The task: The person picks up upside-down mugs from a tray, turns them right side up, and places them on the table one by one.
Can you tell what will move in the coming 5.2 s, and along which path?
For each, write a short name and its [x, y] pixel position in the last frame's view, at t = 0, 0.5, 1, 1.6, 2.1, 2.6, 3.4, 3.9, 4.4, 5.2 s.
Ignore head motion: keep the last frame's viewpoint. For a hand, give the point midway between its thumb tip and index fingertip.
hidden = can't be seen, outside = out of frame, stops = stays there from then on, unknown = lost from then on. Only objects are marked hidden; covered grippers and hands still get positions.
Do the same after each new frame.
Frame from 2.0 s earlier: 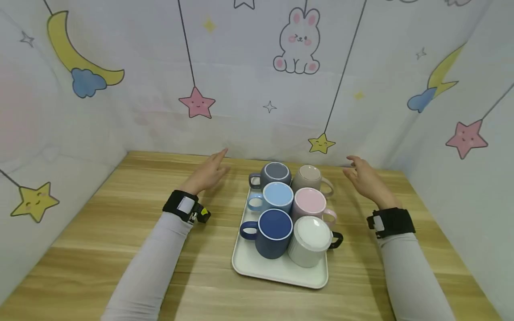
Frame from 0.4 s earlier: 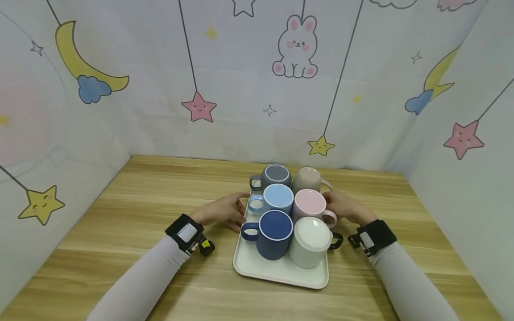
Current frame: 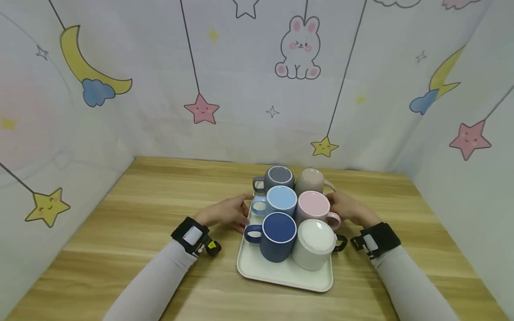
white rectangular tray: [288, 235] [285, 236] [282, 237] [280, 238] stops
left hand: [248, 211] [243, 211] [239, 212] [237, 212] [235, 214] stops
right hand: [317, 212] [311, 208] [308, 208] [306, 208] stops

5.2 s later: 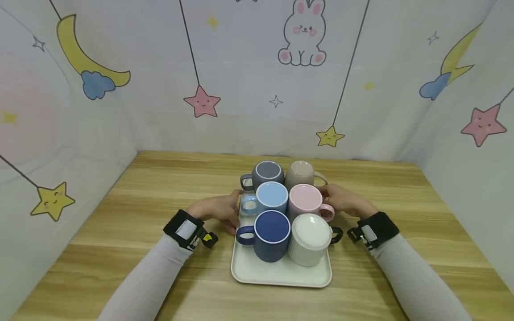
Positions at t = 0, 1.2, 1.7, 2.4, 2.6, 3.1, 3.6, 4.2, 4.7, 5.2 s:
beige mug: [300, 175] [300, 175] [300, 175] [300, 175] [300, 175] [304, 173] [306, 170] [307, 167] [307, 166] [309, 163]
left hand: [238, 208] [239, 207] [239, 207] [240, 207] [240, 207] [239, 206] [233, 190] [234, 187] [236, 194] [236, 192]
right hand: [309, 202] [309, 177] [309, 176] [311, 177] [311, 178] [314, 174] [317, 170] [319, 168] [319, 167] [321, 163]

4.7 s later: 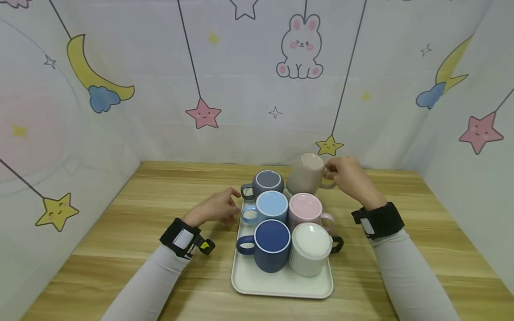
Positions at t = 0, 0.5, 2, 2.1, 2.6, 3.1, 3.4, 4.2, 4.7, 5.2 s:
beige mug: [306, 174] [308, 170] [295, 158] [294, 157] [284, 150] [277, 146] [277, 145] [283, 146] [265, 135] [252, 129]
left hand: [237, 203] [236, 201] [254, 171] [256, 171] [262, 171] [272, 175] [267, 174] [260, 164] [243, 155] [231, 150]
right hand: [319, 175] [320, 171] [309, 167] [307, 167] [294, 162] [287, 161] [285, 165] [293, 172] [310, 198] [312, 203]

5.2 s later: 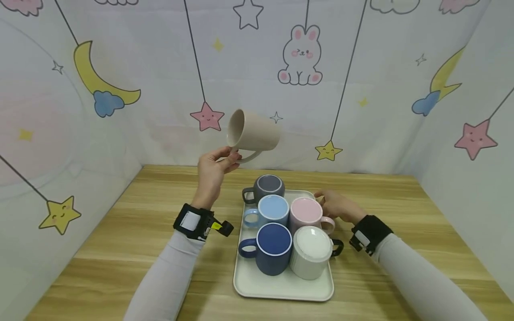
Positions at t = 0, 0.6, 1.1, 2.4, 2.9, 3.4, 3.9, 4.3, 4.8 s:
beige mug: [254, 132] [225, 130] [171, 135] [158, 162] [160, 161] [165, 161] stops
left hand: [233, 152] [208, 148] [155, 152] [147, 169] [147, 168] [153, 167] [157, 167] [157, 157] [188, 157]

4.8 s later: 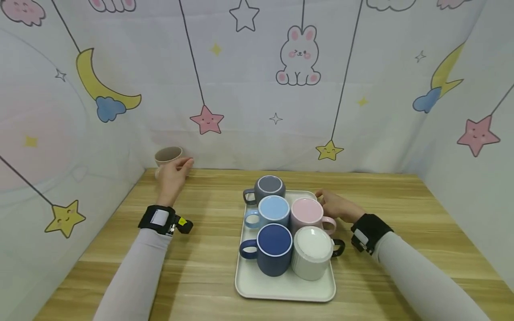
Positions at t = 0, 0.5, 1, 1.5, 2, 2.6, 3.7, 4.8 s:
pink mug: [307, 213] [307, 213] [307, 213] [307, 213] [307, 213] [307, 213] [307, 213] [309, 188]
left hand: [189, 159] [220, 182] [241, 204] stops
right hand: [310, 205] [310, 205] [310, 205] [311, 205] [322, 205] [316, 223] [318, 218] [321, 189]

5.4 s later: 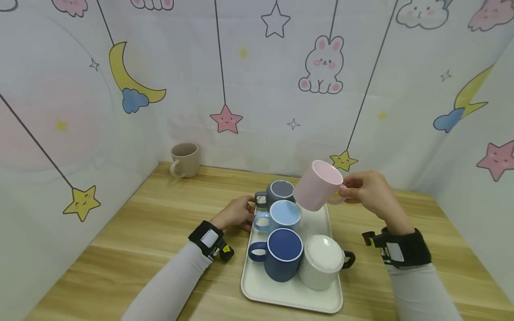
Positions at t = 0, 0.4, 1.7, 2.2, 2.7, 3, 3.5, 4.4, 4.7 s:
pink mug: [318, 185] [313, 177] [301, 167] [299, 157] [292, 155] [293, 155] [297, 156] [294, 161] [275, 150]
left hand: [254, 209] [253, 209] [252, 187] [273, 182] [284, 185] [284, 184] [282, 177] [269, 174] [253, 165]
right hand: [332, 189] [327, 184] [313, 181] [308, 177] [301, 175] [300, 178] [300, 180] [320, 215] [321, 221]

